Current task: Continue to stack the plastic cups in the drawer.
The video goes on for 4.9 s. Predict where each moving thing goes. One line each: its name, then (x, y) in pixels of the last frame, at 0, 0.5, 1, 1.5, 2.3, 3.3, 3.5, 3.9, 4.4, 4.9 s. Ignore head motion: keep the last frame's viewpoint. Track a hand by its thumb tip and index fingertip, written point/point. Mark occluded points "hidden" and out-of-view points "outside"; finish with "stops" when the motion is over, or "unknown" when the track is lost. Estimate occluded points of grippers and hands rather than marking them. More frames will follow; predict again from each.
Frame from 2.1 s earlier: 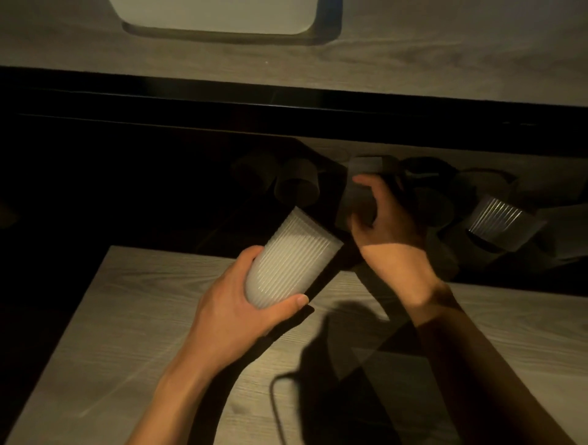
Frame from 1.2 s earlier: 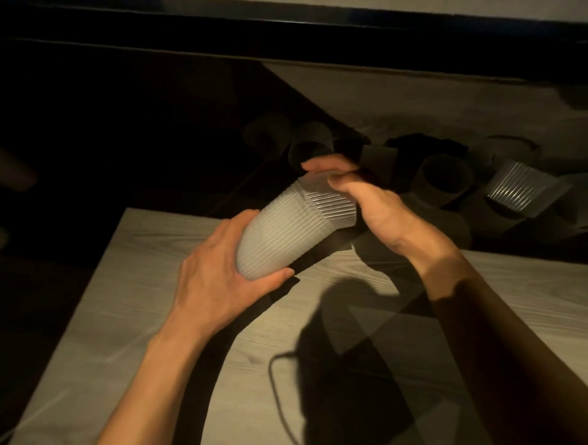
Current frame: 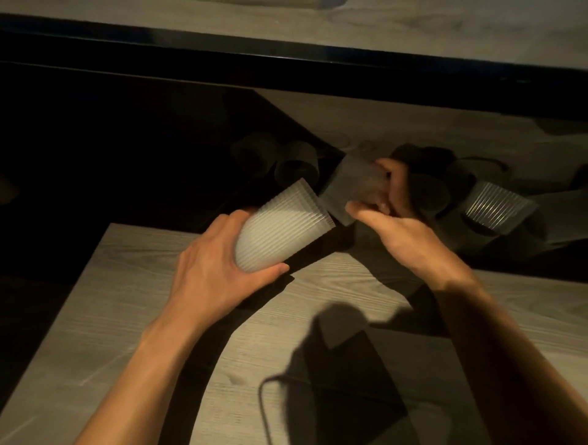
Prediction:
tall stack of ribbed plastic cups: (281, 227) (262, 227) (228, 228) (213, 238) (190, 229) (348, 227) (368, 231) (363, 223) (374, 230) (377, 230)
ribbed translucent plastic cup: (297, 162) (297, 162) (315, 166) (270, 203) hidden hidden hidden hidden hidden hidden
ribbed translucent plastic cup: (254, 154) (254, 154) (254, 154) (254, 154) (273, 174) hidden hidden hidden hidden hidden
ribbed translucent plastic cup: (428, 195) (428, 195) (428, 195) (428, 195) (428, 195) (414, 194) (418, 193) (427, 177) (424, 179) (421, 197)
left hand: (287, 268)/(257, 215) (273, 273)/(239, 215) (235, 270)/(203, 215) (211, 277)/(182, 214) (193, 270)/(160, 215) (338, 274)/(311, 223) (362, 273)/(328, 231) (366, 268)/(322, 232) (377, 273)/(331, 230) (377, 278)/(335, 228)
right hand: (350, 205)/(369, 161) (325, 153)/(316, 144) (331, 165)/(332, 150) (270, 195)/(257, 176) (281, 164)/(285, 147) (411, 194)/(423, 160) (418, 190)/(421, 171) (451, 194)/(440, 178) (450, 207)/(440, 211) (456, 206)/(435, 201)

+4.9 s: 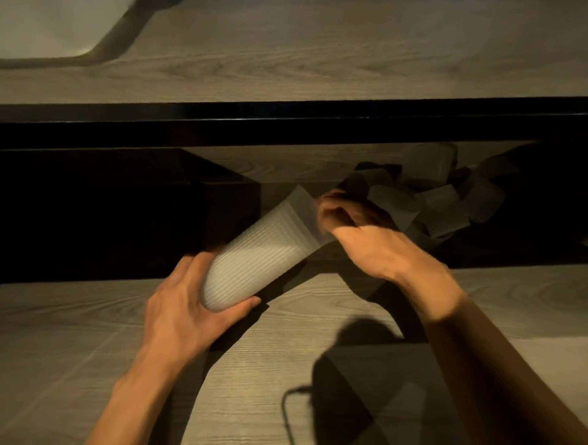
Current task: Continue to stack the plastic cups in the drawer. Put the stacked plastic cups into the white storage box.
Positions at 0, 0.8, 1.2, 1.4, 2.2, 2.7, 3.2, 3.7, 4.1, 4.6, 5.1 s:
tall stack of ribbed plastic cups: (261, 253) (225, 253) (132, 247) outside hidden hidden outside outside outside outside outside
left hand: (259, 302)/(223, 257) (249, 317)/(199, 258) (181, 412)/(47, 261) unknown
right hand: (321, 220)/(315, 216) (193, 276)/(215, 201) unknown

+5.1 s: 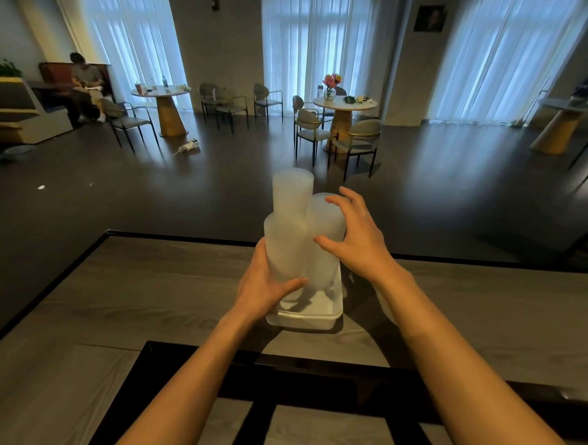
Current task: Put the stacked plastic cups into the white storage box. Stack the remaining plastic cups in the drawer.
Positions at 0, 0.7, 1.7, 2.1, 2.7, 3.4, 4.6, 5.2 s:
short stack of ribbed plastic cups: hidden hidden hidden (473, 405) (439, 391) outside outside outside
ribbed translucent plastic cup: hidden hidden hidden hidden (490, 399) outside (488, 423) (488, 423)
left hand: (307, 279)/(276, 236) (300, 289)/(262, 257) outside/(448, 435) (482, 440)/(458, 418) (458, 411)/(430, 415) outside/(437, 435) outside outside
right hand: (315, 236)/(326, 196) (331, 264)/(340, 226) (489, 444)/(488, 419) outside/(505, 423) (491, 415)/(490, 418) outside/(485, 443) outside outside/(473, 443)

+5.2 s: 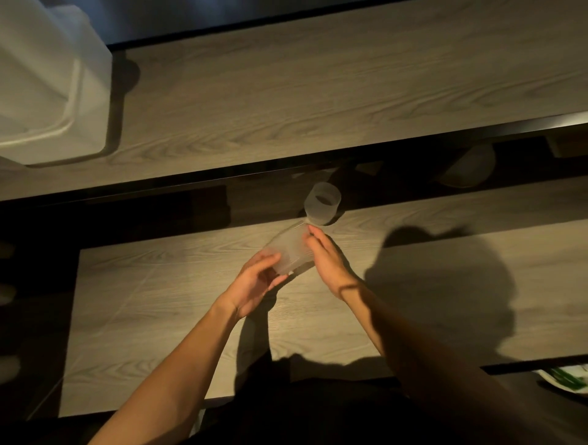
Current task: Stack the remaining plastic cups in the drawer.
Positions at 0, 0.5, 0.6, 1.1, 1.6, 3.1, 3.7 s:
short stack of ribbed plastic cups: (285, 252) (286, 255) (289, 254) (282, 240) (295, 250) (308, 212) (276, 200)
ribbed translucent plastic cup: (322, 203) (318, 202) (321, 201) (309, 230) hidden hidden hidden
left hand: (282, 256)/(284, 250) (298, 274)/(283, 242) (306, 270)/(287, 240) (296, 257)/(274, 223) (303, 266)/(287, 228) (321, 224)/(305, 219) (289, 212)/(264, 202)
right hand: (305, 235)/(304, 223) (304, 212)/(316, 192) (311, 214)/(328, 196) (304, 246)/(311, 207) (292, 224)/(293, 213) (309, 216)/(311, 204) (299, 181)/(287, 146)

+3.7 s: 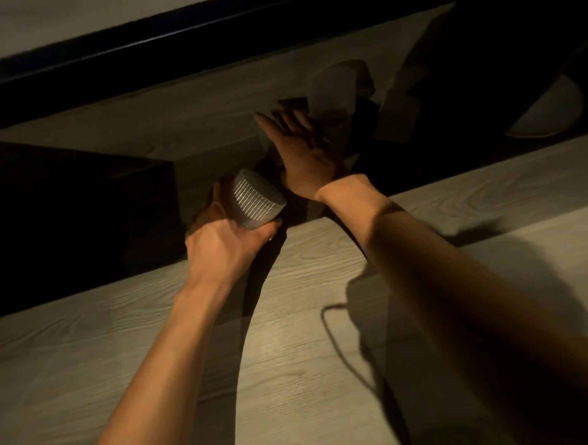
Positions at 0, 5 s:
short stack of ribbed plastic cups: (254, 199) (300, 154)
left hand: (280, 214)/(237, 208) (304, 178)/(274, 169)
right hand: (288, 166)/(260, 110) (328, 138)/(332, 120)

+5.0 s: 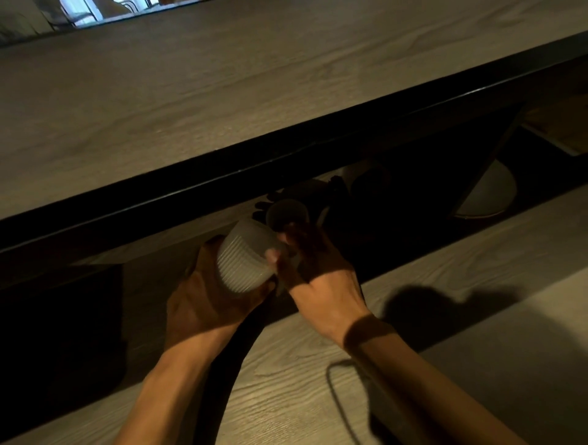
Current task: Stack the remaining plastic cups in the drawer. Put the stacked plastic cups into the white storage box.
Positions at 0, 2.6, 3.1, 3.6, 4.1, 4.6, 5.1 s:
short stack of ribbed plastic cups: (248, 256) hidden hidden (233, 294) outside hidden hidden

